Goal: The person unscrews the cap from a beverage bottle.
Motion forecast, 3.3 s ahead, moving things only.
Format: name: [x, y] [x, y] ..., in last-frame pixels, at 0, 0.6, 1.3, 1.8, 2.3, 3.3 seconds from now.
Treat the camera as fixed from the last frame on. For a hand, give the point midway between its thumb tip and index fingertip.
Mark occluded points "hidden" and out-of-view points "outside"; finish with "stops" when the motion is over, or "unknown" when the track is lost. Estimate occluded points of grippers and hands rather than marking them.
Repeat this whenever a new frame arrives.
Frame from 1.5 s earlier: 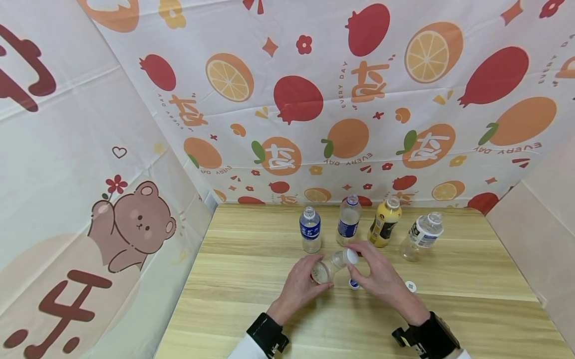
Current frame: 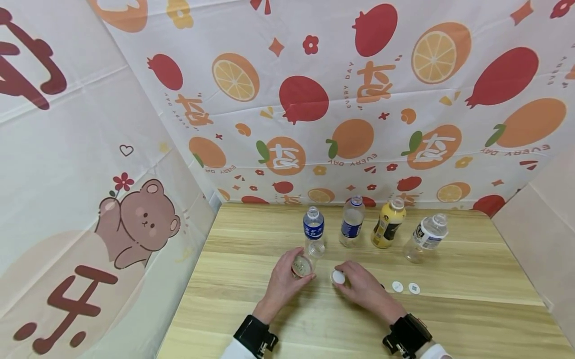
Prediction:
small clear unlabeled bottle: [304, 264] [303, 264] [302, 264] [300, 257] [288, 244] [288, 242]
left hand: [306, 267] [305, 267] [304, 267] [300, 261] [288, 247] [287, 244]

